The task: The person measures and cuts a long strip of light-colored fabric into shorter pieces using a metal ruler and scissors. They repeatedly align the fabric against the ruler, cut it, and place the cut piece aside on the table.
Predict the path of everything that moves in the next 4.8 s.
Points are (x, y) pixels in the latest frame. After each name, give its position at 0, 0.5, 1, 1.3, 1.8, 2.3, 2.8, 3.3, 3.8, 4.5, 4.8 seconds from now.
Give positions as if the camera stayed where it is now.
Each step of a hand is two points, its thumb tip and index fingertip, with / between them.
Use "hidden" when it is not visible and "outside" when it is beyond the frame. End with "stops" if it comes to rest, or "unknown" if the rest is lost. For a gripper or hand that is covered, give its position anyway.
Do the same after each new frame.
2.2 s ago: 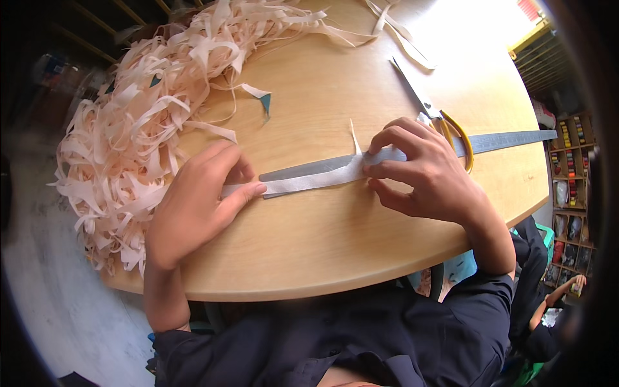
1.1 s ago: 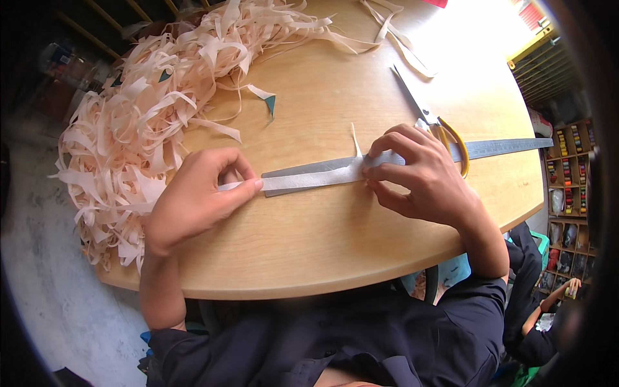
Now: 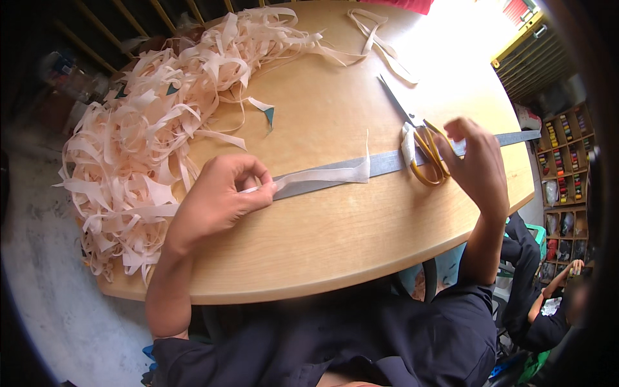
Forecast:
yellow-handled scissors: (417, 127) (421, 129) (390, 240) (348, 245) (334, 230) (332, 226) (405, 124) (411, 123) (409, 128) stops
long pale pink fabric strip: (300, 177) (304, 176) (293, 151) (294, 150) (296, 150) (291, 150) (239, 132) (263, 138) (256, 131) (275, 152) (278, 154)
left hand: (274, 188)/(266, 189) (289, 185)/(282, 191) (283, 159)/(281, 166) (281, 154)/(282, 164) (283, 154)/(285, 161) (283, 154)/(284, 162) (241, 145)/(233, 140) (258, 143)/(256, 145) (251, 128)/(258, 137) (268, 155)/(279, 150) (271, 157)/(278, 153)
right hand: (438, 133)/(449, 135) (424, 146)/(438, 148) (403, 268)/(380, 249) (357, 266)/(348, 260) (341, 250)/(339, 248) (335, 249)/(337, 244) (403, 141)/(419, 130) (413, 140)/(422, 138) (319, 196)/(315, 140) (503, 237)/(506, 235) (438, 275)/(441, 278)

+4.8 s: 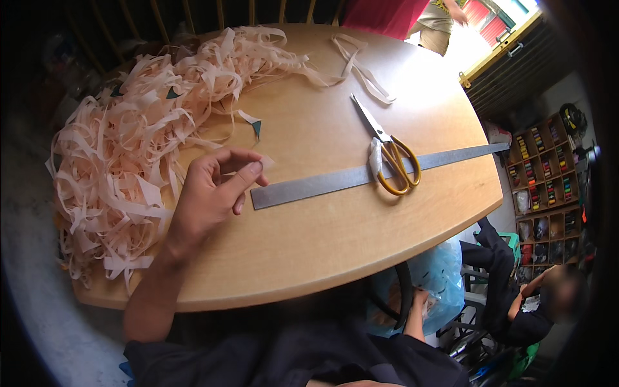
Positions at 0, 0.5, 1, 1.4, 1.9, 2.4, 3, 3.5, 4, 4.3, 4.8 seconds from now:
long pale pink fabric strip: (265, 163) (270, 169) (273, 175) (290, 174) (286, 191) (285, 196) (286, 195) (286, 196) (285, 194) (285, 193) (268, 163)
left hand: (260, 165)/(264, 163) (264, 172)/(266, 167) (270, 181)/(271, 175) (265, 185)/(264, 186) (242, 199)/(233, 209) (243, 203)/(227, 213) (243, 203)/(226, 210) (244, 207)/(234, 211) (243, 198)/(236, 197) (246, 199)/(236, 201) (243, 179)/(237, 185)
right hand: (412, 286)/(415, 288) (465, 252)/(468, 250) (279, 182)/(283, 172) (316, 161)/(321, 163) (338, 180)/(348, 175) (338, 181)/(350, 174) (341, 173)/(343, 164) (343, 181)/(346, 170) (342, 180)/(347, 171) (354, 157)/(362, 149) (388, 174)/(408, 162)

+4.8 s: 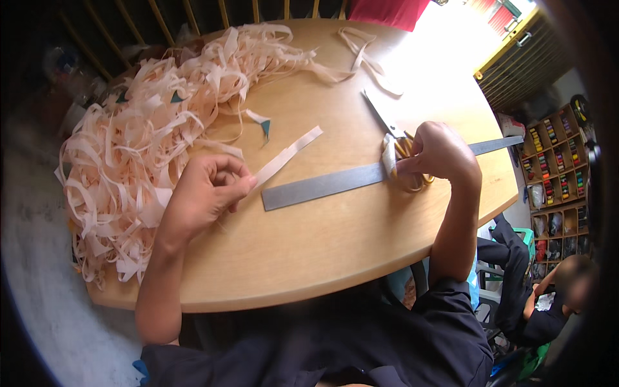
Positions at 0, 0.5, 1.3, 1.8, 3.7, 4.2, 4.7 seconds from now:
yellow-handled scissors: (399, 137) (428, 134) (322, 251) (319, 247) (395, 138) stops
long pale pink fabric strip: (279, 163) (279, 159) (272, 164) (270, 165) (237, 173) (237, 153) (242, 152)
left hand: (253, 180)/(248, 186) (257, 175)/(255, 182) (263, 174)/(265, 179) (261, 170)/(263, 178) (258, 174)/(244, 169) (221, 143)/(236, 144) (235, 146)/(247, 151)
right hand: (402, 170)/(422, 158) (416, 156)/(421, 159) (331, 288)/(337, 282) (332, 279)/(329, 278) (270, 153)/(288, 150) (483, 251)/(472, 253) (439, 291)/(439, 297)

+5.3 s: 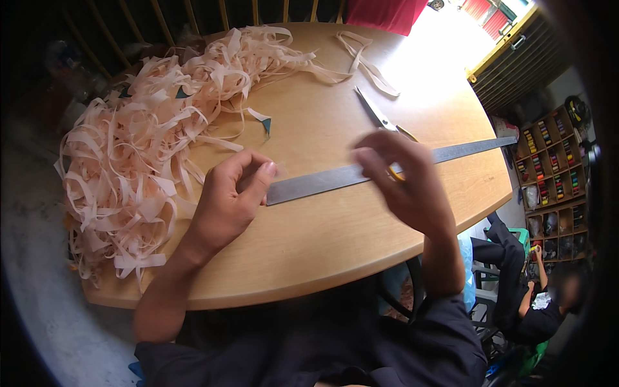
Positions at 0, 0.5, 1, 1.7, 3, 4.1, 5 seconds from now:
long pale pink fabric strip: (280, 171) (297, 177) (299, 186) (302, 184) (242, 204) (299, 189) (299, 191)
left hand: (272, 167)/(274, 175) (265, 183)/(258, 185) (255, 198)/(245, 203) (259, 203)/(248, 209) (322, 225)/(335, 188) (253, 203)/(243, 208) (255, 198)/(242, 211)
right hand: (367, 156)/(370, 153) (333, 161)/(343, 162) (343, 179)/(358, 177) (345, 168)/(356, 165) (357, 159)/(363, 151) (357, 178)/(364, 173) (356, 179)/(365, 173)

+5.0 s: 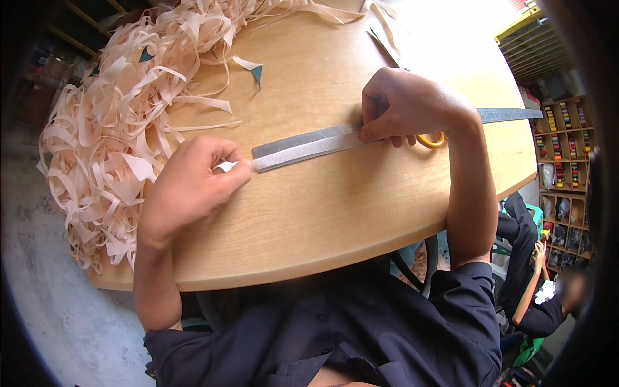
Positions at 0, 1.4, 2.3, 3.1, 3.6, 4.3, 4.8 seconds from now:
yellow-handled scissors: (399, 66) (399, 66) (399, 66) (408, 197) (322, 222) (390, 122) (417, 97)
long pale pink fabric strip: (300, 152) (300, 152) (299, 149) (282, 123) (273, 120) (193, 113) (215, 127)
left hand: (247, 163)/(234, 178) (249, 165)/(242, 176) (258, 159)/(249, 178) (260, 138)/(262, 159) (253, 131)/(258, 152) (212, 106)/(209, 115) (246, 112)/(244, 134)
right hand: (370, 137)/(381, 130) (370, 137)/(380, 130) (411, 94)/(425, 89) (427, 244)/(400, 209) (320, 250)/(333, 250) (389, 151)/(410, 135) (422, 119)/(429, 112)

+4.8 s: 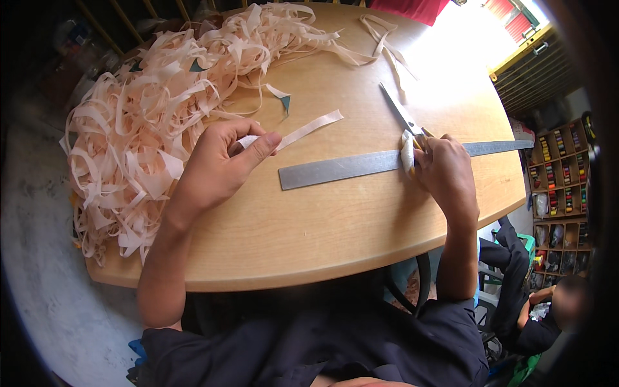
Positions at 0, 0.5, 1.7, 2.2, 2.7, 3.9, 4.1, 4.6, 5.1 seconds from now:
long pale pink fabric strip: (248, 142) (252, 131) (303, 151) (314, 160) (322, 162) (332, 160) (313, 157) (315, 170) (345, 158)
left hand: (277, 134)/(271, 152) (245, 116)/(246, 140) (299, 158)/(294, 167) (306, 165)/(304, 172) (291, 163)/(285, 167) (303, 174)/(318, 146) (274, 165)/(281, 144) (279, 188)/(278, 165) (333, 212)/(344, 171)
right hand: (419, 152)/(426, 146) (296, 172)/(310, 117) (443, 276)/(448, 278) (446, 171)/(442, 169) (343, 151)/(352, 157) (357, 148)/(360, 159) (359, 143)/(362, 154) (349, 153)/(358, 163) (385, 99)/(393, 103)

